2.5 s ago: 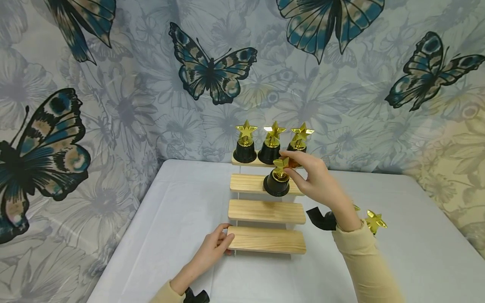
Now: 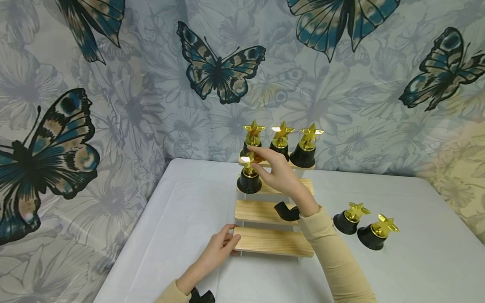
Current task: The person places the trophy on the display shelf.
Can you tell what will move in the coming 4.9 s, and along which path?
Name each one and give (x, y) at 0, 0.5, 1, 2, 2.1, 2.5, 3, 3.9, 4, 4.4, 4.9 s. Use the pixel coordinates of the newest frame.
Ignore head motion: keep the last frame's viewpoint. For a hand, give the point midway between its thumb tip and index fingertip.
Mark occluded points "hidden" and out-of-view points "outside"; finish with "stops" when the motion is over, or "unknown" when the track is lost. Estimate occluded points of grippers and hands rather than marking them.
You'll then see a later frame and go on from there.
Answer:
right hand: (256, 157) (261, 154) (292, 162) (364, 188) (371, 192) (395, 209) (399, 217) (393, 221) (393, 221) (394, 221) (398, 219)

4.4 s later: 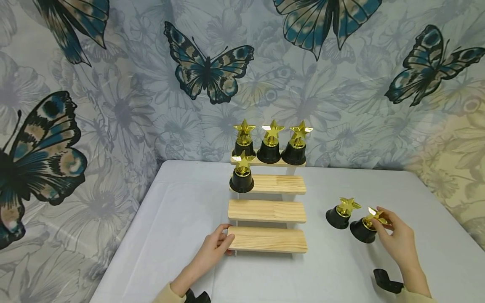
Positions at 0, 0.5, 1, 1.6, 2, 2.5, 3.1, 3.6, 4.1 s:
gold star trophy with black base: (368, 226) (371, 224) (376, 220) (363, 210) (344, 201) (316, 191) (285, 181) (275, 177) (269, 174)
right hand: (383, 214) (387, 212) (391, 209) (377, 200) (357, 191) (329, 180) (297, 168) (286, 163) (277, 160)

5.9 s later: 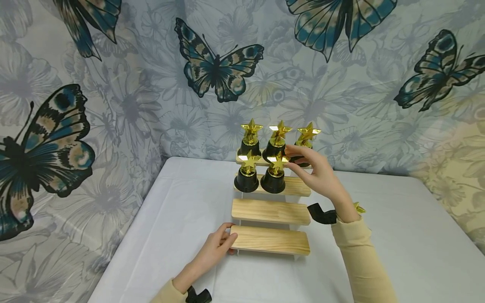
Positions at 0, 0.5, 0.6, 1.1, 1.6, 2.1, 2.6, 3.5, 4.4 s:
gold star trophy with black base: (351, 214) (351, 214) (351, 214) (351, 214) (351, 214) (351, 214) (347, 217) (346, 216) (343, 196)
right hand: (294, 158) (312, 162) (316, 164) (339, 176) (357, 191) (358, 203) (359, 207) (360, 208) (357, 185)

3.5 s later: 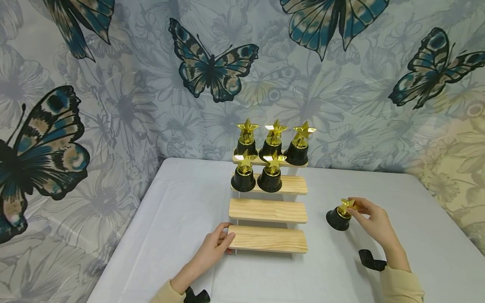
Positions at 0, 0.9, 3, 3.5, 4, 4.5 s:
gold star trophy with black base: (341, 214) (337, 193) (297, 176) stops
right hand: (356, 205) (353, 183) (310, 163) (309, 163) (317, 164) unknown

